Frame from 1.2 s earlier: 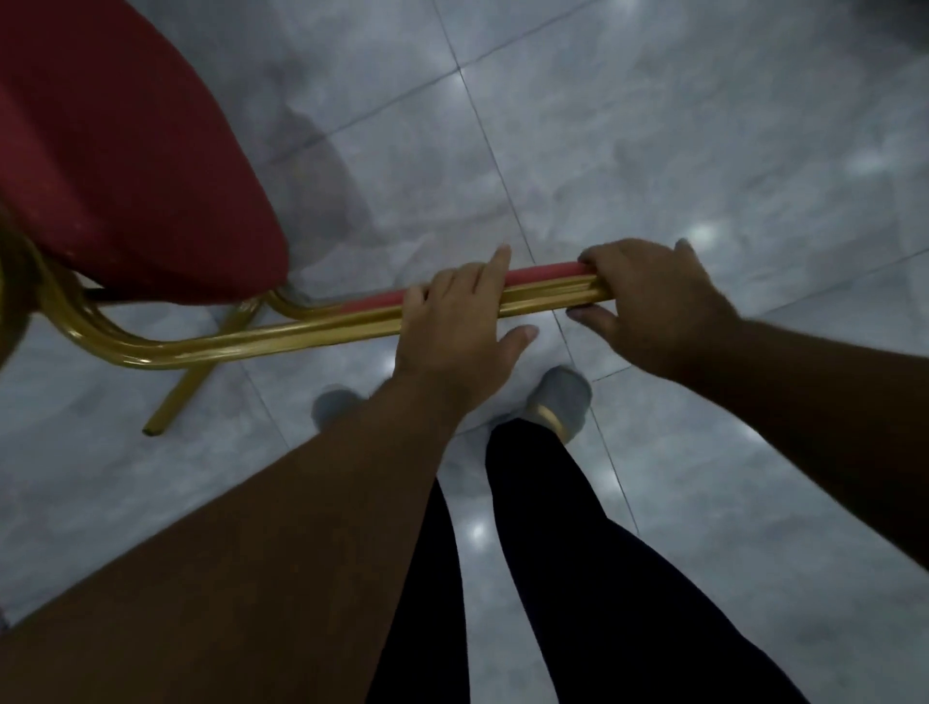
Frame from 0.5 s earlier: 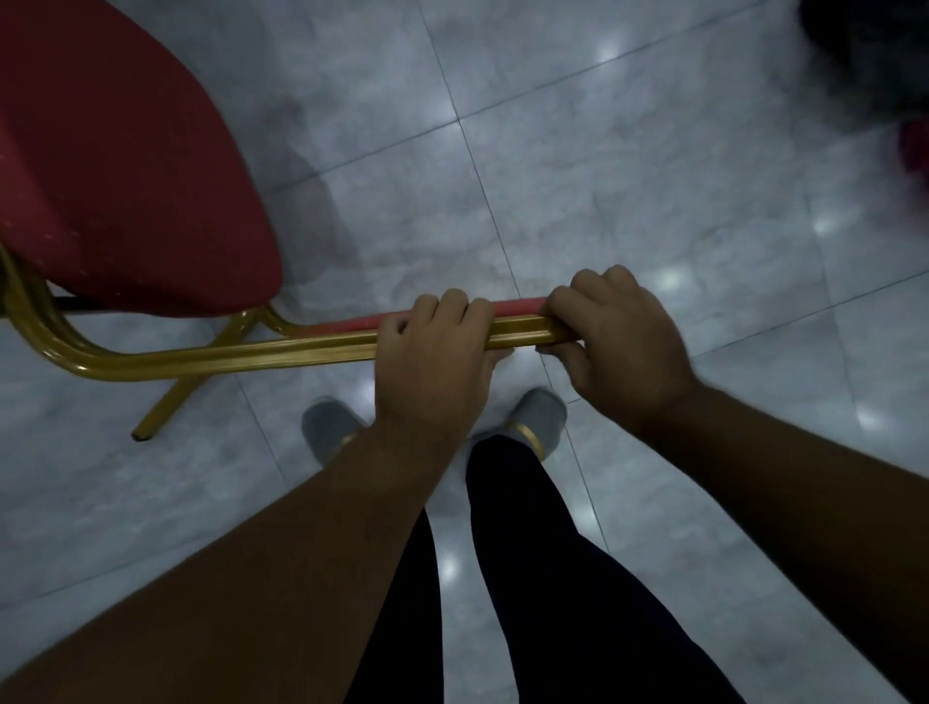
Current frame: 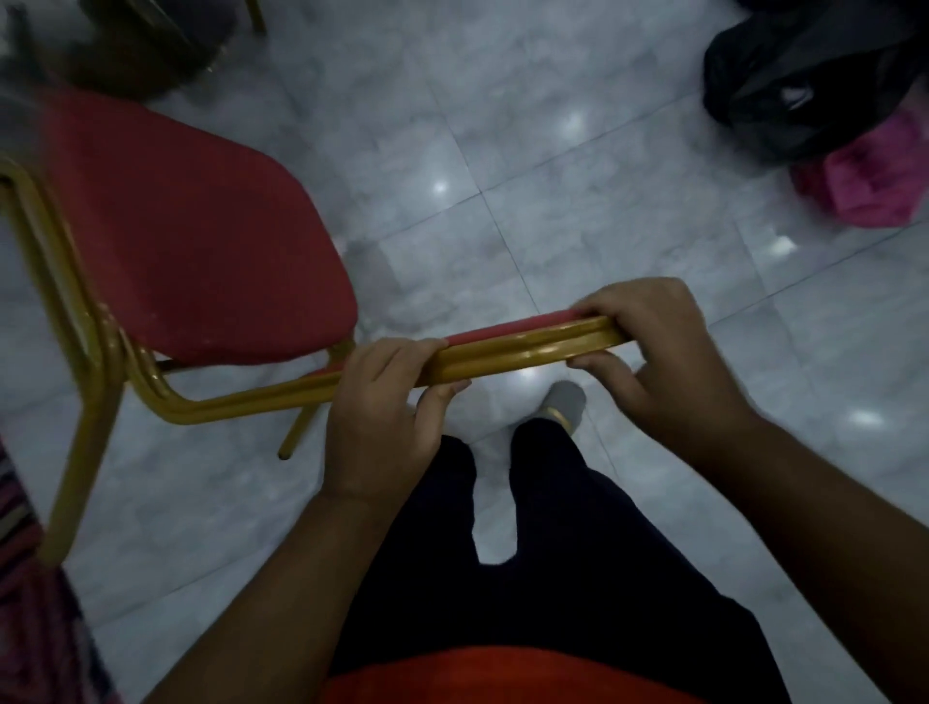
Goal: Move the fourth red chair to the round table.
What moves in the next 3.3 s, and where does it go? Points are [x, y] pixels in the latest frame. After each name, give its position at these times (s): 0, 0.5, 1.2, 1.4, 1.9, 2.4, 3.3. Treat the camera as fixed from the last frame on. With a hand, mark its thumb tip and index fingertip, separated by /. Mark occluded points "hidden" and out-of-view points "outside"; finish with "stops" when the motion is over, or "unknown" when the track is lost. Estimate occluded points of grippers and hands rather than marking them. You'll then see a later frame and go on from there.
red padded chair with gold frame: [225, 276] outside outside outside outside outside outside
left hand: [451, 372]/[438, 353] [262, 665]/[253, 611] outside outside outside outside outside
right hand: [562, 355]/[567, 311] [279, 684]/[279, 607] outside outside outside outside outside

